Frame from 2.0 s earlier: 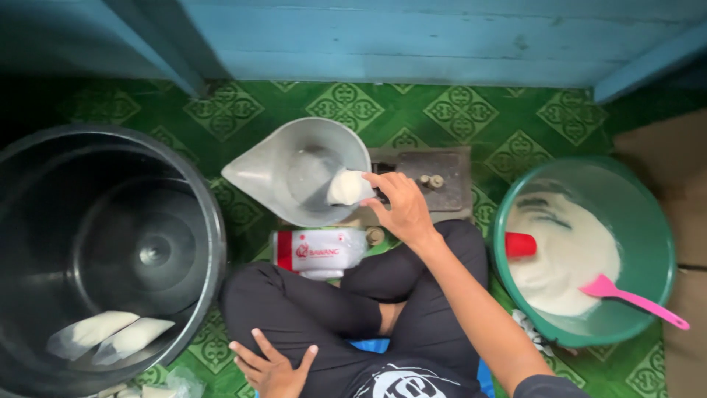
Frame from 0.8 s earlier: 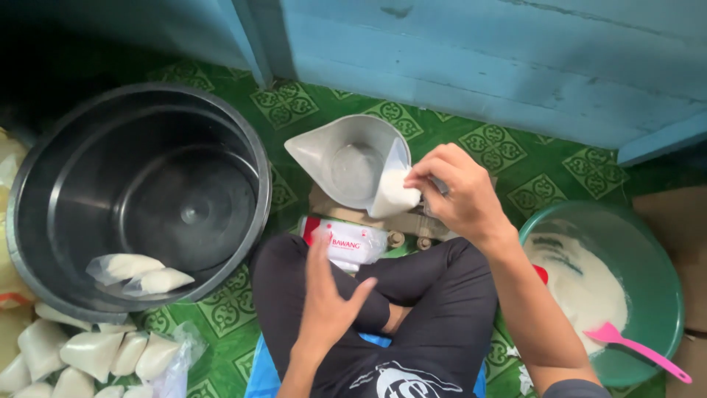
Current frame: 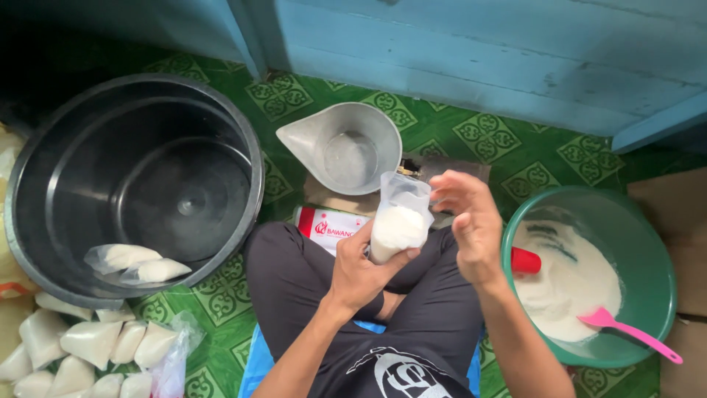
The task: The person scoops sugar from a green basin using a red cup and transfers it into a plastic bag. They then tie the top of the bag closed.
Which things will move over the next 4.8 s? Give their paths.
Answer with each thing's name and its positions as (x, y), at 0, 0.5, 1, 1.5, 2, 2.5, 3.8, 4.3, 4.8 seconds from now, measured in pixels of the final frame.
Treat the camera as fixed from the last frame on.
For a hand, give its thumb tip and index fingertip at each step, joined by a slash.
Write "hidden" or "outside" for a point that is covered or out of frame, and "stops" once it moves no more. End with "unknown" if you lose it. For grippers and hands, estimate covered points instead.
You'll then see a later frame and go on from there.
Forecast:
clear plastic bag of sugar: (399, 222) (417, 218) (419, 213) (418, 215) (421, 222) (428, 235) (420, 231) (416, 232) (406, 229)
left hand: (416, 254)/(394, 229) (438, 259)/(408, 206) (423, 249)/(404, 211) (430, 245)/(405, 208) (424, 248)/(399, 206) (428, 245)/(413, 224) (417, 247)/(398, 215) (414, 241)/(397, 215) (408, 247)/(384, 217)
right hand: (460, 222)/(441, 174) (427, 247)/(419, 225) (425, 234)/(422, 221) (422, 241)/(418, 225) (438, 242)/(430, 212) (446, 248)/(430, 212) (449, 244)/(424, 208) (443, 250)/(448, 225) (425, 246)/(426, 246)

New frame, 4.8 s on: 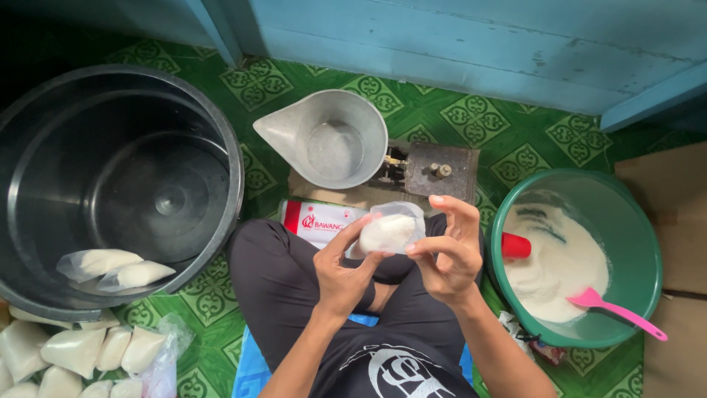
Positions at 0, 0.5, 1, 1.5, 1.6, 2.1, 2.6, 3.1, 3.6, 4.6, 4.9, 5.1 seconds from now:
clear plastic bag of sugar: (389, 231) (388, 237) (386, 227) (375, 224) (375, 219) (370, 156) (358, 151) (362, 157) stops
left hand: (392, 249)/(366, 218) (363, 226)/(371, 212) (378, 218)/(364, 200) (360, 208)/(358, 188) (360, 203)/(358, 182) (353, 138)/(357, 119) (344, 126)/(347, 114) (354, 140)/(359, 133) (360, 150)/(361, 141) (355, 165)/(352, 137) (356, 163)/(351, 138) (352, 166)/(347, 143)
right hand: (409, 250)/(410, 249) (400, 237)/(400, 246) (401, 220)/(398, 232) (392, 211)/(388, 222) (391, 206)/(388, 217) (392, 144)/(391, 149) (378, 140)/(378, 138) (379, 160)/(379, 158) (380, 163)/(377, 153) (368, 150)/(367, 142) (373, 143)/(371, 138) (378, 142)/(377, 135)

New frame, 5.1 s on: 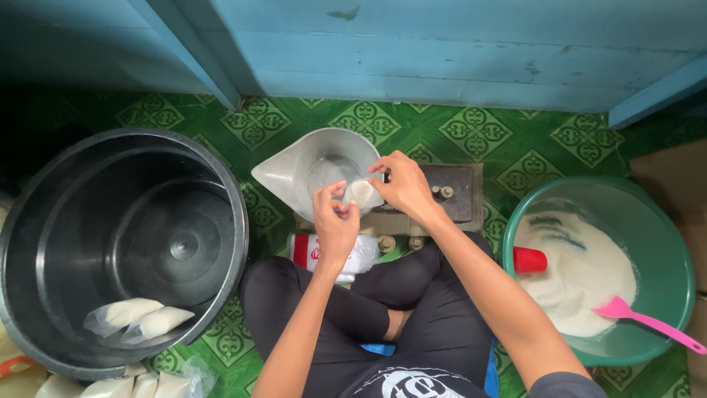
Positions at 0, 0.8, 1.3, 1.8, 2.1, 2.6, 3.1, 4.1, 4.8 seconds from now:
red plastic cup: (529, 261) (529, 261) (529, 261) (523, 261) (521, 260) (548, 257) (557, 260) (552, 263) (562, 261)
left hand: (351, 208)/(344, 186) (396, 306)/(400, 297) (407, 318)/(409, 319) (410, 318)/(412, 317) (411, 317)/(411, 316) stops
right hand: (374, 183)/(372, 175) (425, 222)/(424, 223) (519, 233)/(514, 232) (533, 261)/(565, 261) (530, 262)/(559, 264) (559, 272)/(600, 251) (561, 262)/(601, 263) (583, 267)/(588, 264) (598, 267)/(595, 262)

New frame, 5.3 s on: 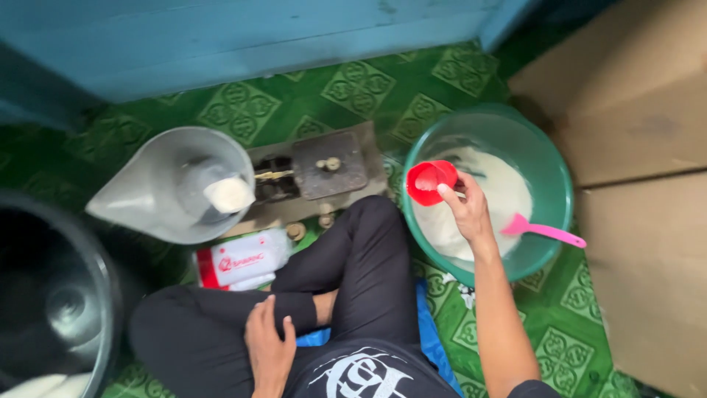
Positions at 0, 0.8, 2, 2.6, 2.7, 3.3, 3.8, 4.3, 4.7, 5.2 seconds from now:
red plastic cup: (431, 181) (231, 175) (167, 195) (167, 196) (167, 196) (166, 197) (160, 200) stops
left hand: (285, 320)/(270, 298) (268, 377)/outside (262, 378)/outside (264, 378)/outside stops
right hand: (441, 187)/(446, 172) (253, 181)/(274, 144) (205, 212)/(214, 160) (205, 212)/(214, 162) (205, 212)/(214, 162) (206, 213)/(210, 163) (202, 217)/(207, 166) stops

